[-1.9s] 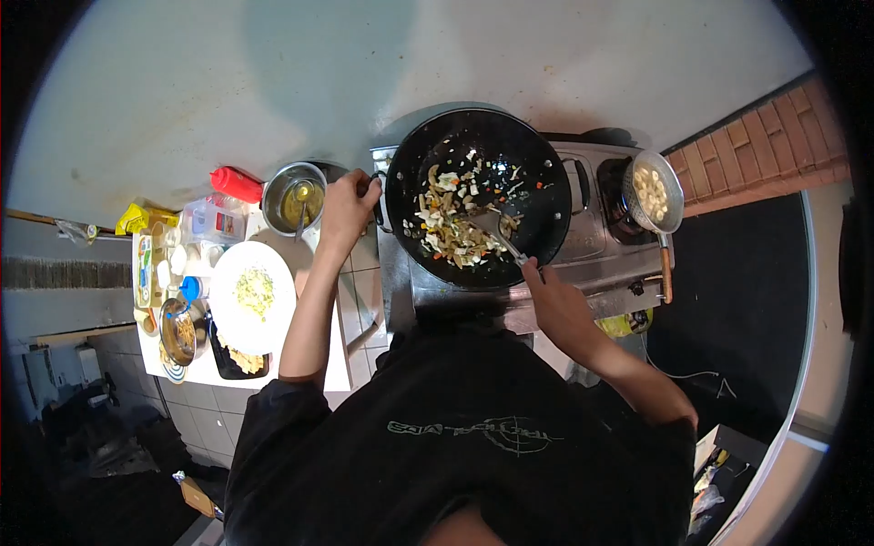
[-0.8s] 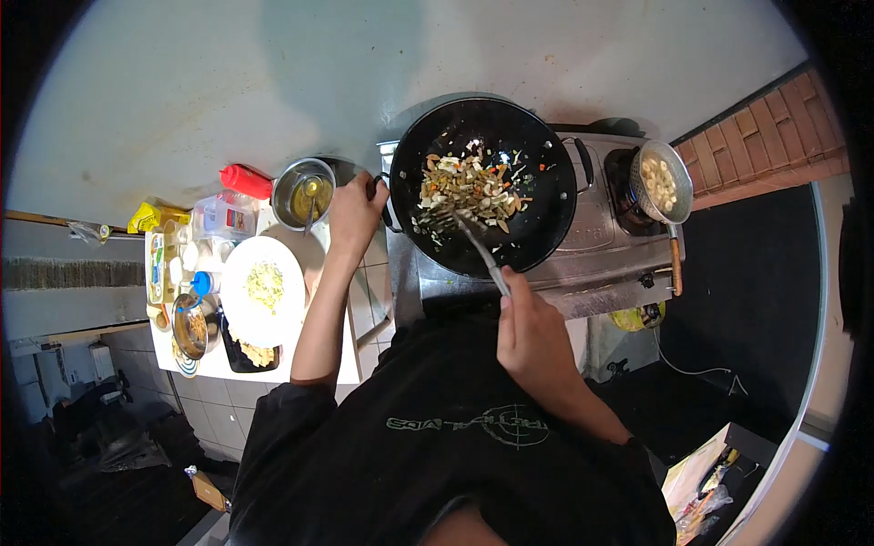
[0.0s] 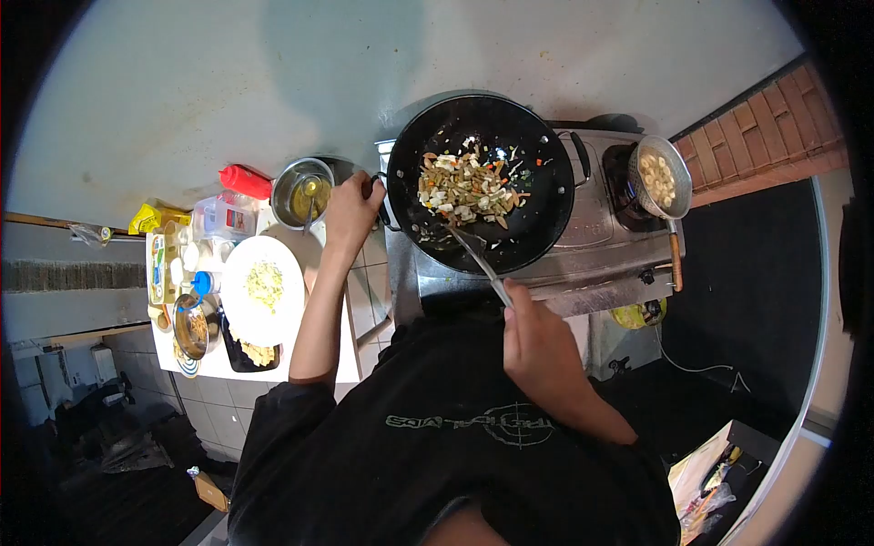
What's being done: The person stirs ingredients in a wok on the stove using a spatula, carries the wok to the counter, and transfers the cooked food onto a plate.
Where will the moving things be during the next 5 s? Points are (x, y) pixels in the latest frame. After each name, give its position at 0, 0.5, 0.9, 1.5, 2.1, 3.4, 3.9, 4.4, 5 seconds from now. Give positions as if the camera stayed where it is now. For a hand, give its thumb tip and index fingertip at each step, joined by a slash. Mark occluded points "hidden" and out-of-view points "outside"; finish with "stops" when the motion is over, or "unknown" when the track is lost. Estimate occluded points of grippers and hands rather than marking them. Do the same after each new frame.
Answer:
metal slotted spatula: (481, 261) (553, 138) (516, 127) (472, 146) (513, 128) (532, 236) (483, 231) (467, 230) (506, 173)
right hand: (510, 309)/(511, 285) (581, 165)/(575, 160) (539, 122)/(535, 119) (502, 127)/(492, 115) (535, 105)/(540, 99) (585, 301)/(564, 255) (536, 303)/(528, 259) (510, 290)/(503, 250) (533, 167)/(541, 164)

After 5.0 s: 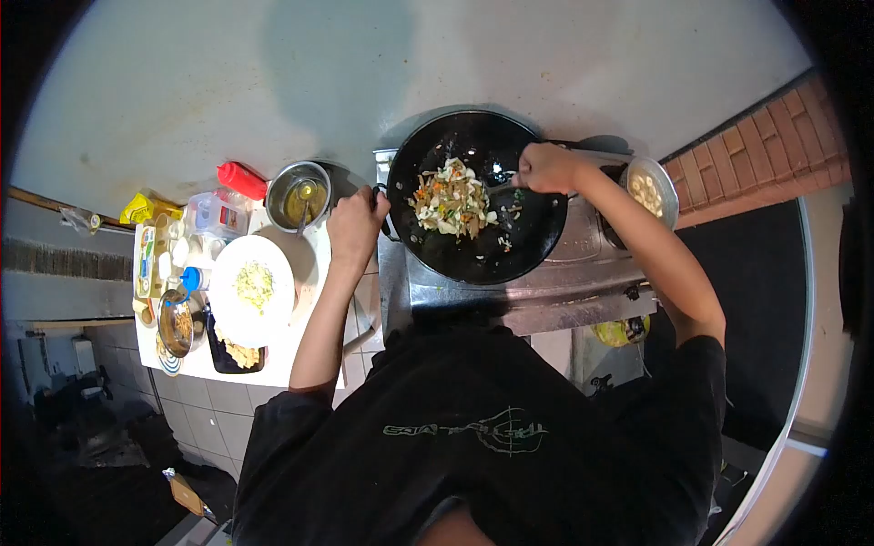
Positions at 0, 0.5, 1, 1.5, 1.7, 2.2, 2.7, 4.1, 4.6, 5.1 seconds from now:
metal slotted spatula: (503, 187) (521, 224) (494, 223) (516, 190) (508, 168) (475, 144) (462, 136) (512, 233) (503, 148) (467, 165)
left hand: (382, 191)/(370, 202) (383, 190)/(371, 200) (384, 188)/(372, 197) (382, 185)/(370, 193) (384, 181)/(370, 189) stops
right hand: (530, 182)/(537, 180) (547, 201)/(544, 200) (521, 210)/(522, 206) (542, 166)/(539, 168) (542, 155)/(540, 155) (514, 127)/(505, 121) (512, 124)/(493, 120) (535, 222)/(538, 220) (539, 147)/(532, 145) (507, 150)/(482, 148)

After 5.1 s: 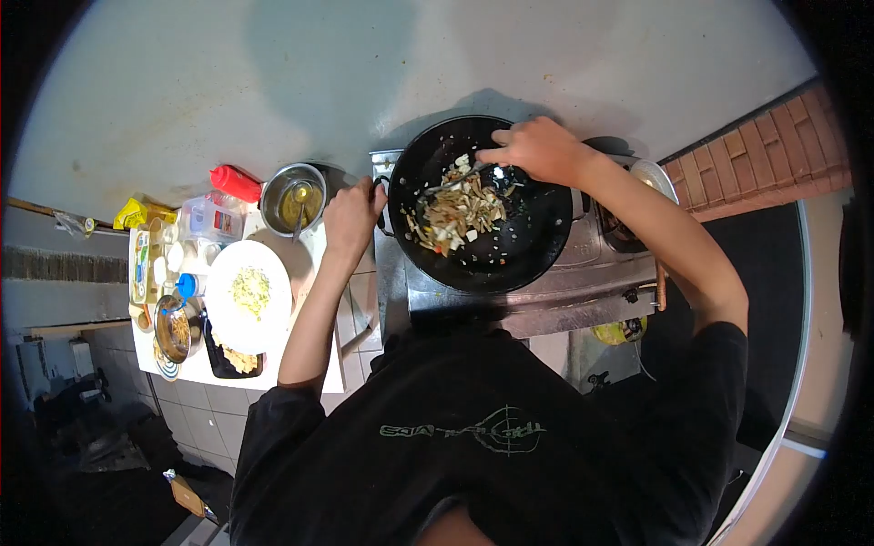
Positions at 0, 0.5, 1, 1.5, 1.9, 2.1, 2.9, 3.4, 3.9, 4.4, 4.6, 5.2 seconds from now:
metal slotted spatula: (468, 172) (434, 156) (443, 146) (447, 162) (456, 197) (466, 210) (480, 256) (501, 250) (480, 151) (515, 142) (510, 186) (510, 258)
left hand: (381, 183)/(367, 191) (380, 183)/(370, 192) (381, 182)/(371, 191) (381, 181)/(372, 191) (380, 184)/(370, 195) (380, 184)/(371, 197) (380, 194)/(370, 204) (384, 204)/(367, 220) (387, 209)/(370, 220) (385, 203)/(370, 214) stops
right hand: (510, 157)/(484, 155) (489, 137)/(469, 131) (501, 133)/(479, 123) (513, 156)/(490, 148) (540, 193)/(506, 178) (543, 208)/(506, 192) (522, 298)/(519, 279) (541, 291)/(540, 269) (516, 146)/(510, 129) (556, 127)/(554, 122) (541, 168)/(541, 167) (553, 311)/(537, 276)

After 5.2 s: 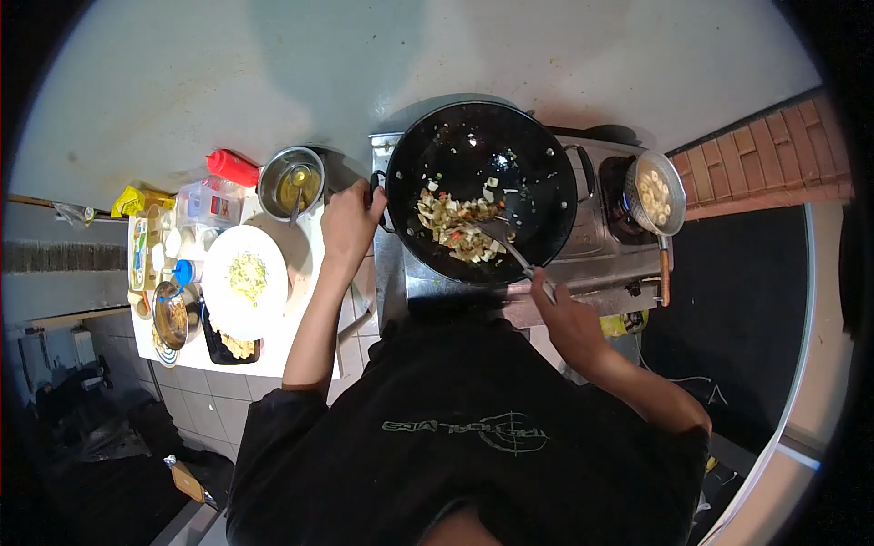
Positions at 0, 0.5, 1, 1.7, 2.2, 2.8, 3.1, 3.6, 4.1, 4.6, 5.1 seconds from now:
metal slotted spatula: (511, 247) (511, 221) (511, 218) (484, 206) (543, 142) (506, 204) (511, 185) (473, 189) (480, 164) (452, 156) (488, 98)
left hand: (381, 185)/(369, 198) (382, 191)/(369, 200) (384, 190)/(370, 199) (383, 190)/(370, 200) (382, 190)/(370, 196) (380, 186)/(368, 196) (381, 184)/(367, 195) (381, 186)/(368, 198) (379, 187)/(365, 196) (378, 182)/(365, 187) (378, 180)/(365, 176)
right hand: (553, 304)/(538, 266) (550, 273)/(534, 235) (545, 282)/(531, 243) (528, 274)/(526, 232) (576, 142)/(575, 135) (559, 249)/(548, 215) (568, 227)/(553, 190) (510, 184)/(517, 178) (516, 148)/(516, 149) (503, 138)/(490, 130) (532, 119)/(528, 107)

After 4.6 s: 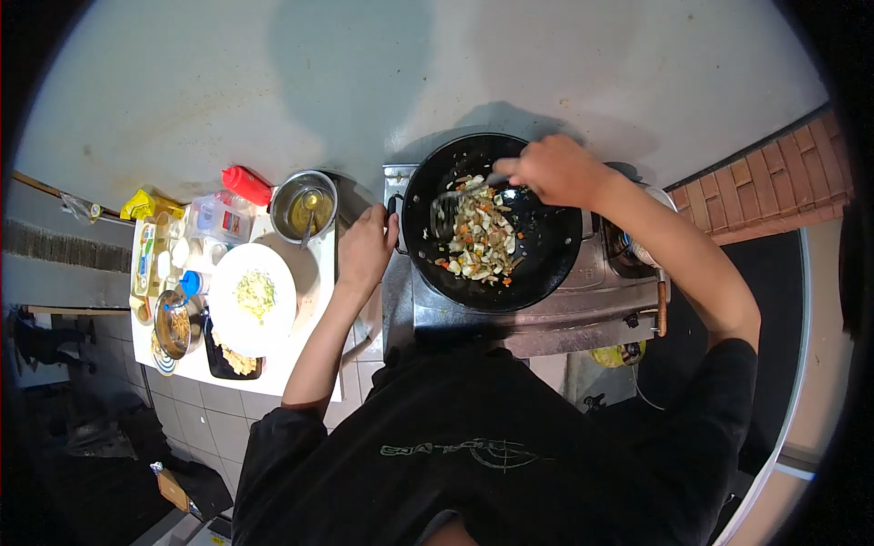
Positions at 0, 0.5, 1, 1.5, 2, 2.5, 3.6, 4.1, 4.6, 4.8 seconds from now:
metal slotted spatula: (467, 192) (503, 139) (535, 170) (518, 242) (527, 290) (522, 303) (515, 271) (538, 276) (549, 219) (559, 187)
right hand: (516, 177)/(504, 169) (543, 160)/(539, 149) (572, 170)/(569, 158) (557, 268)/(550, 243) (566, 354)/(558, 309) (554, 366)/(545, 325) (539, 318)/(540, 288) (572, 330)/(565, 290) (586, 248)/(587, 240) (581, 178)/(584, 176)

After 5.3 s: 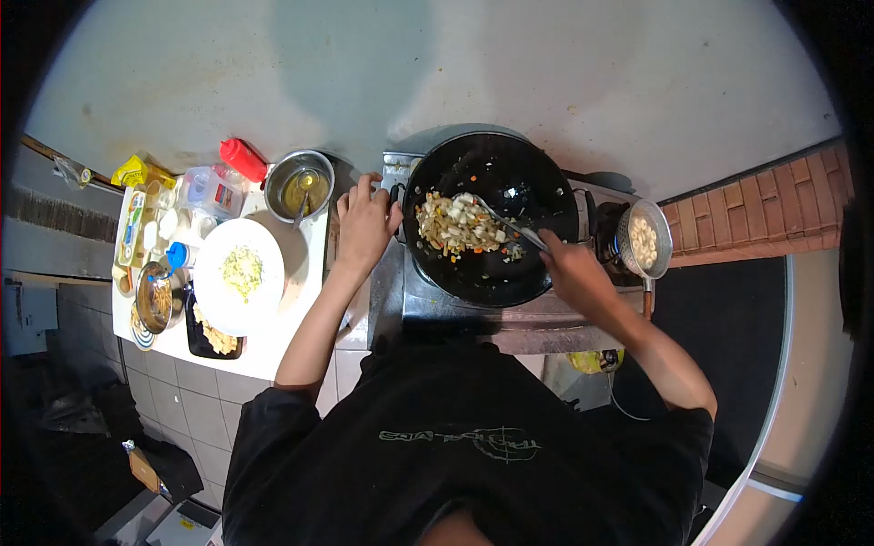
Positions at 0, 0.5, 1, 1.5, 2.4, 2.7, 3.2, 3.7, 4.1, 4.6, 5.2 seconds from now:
metal slotted spatula: (508, 224) (477, 154) (532, 250) (483, 237) (487, 272) (493, 284) (551, 201) (553, 214) (537, 201) (484, 183) (531, 173)
right hand: (543, 260)/(539, 240) (531, 158)/(520, 141) (600, 282)/(583, 253) (520, 281)/(527, 268) (511, 331)/(519, 307) (518, 339)/(526, 318) (586, 274)/(589, 229) (597, 277)/(592, 237) (587, 262)/(582, 219) (530, 178)/(517, 166) (568, 173)/(563, 165)

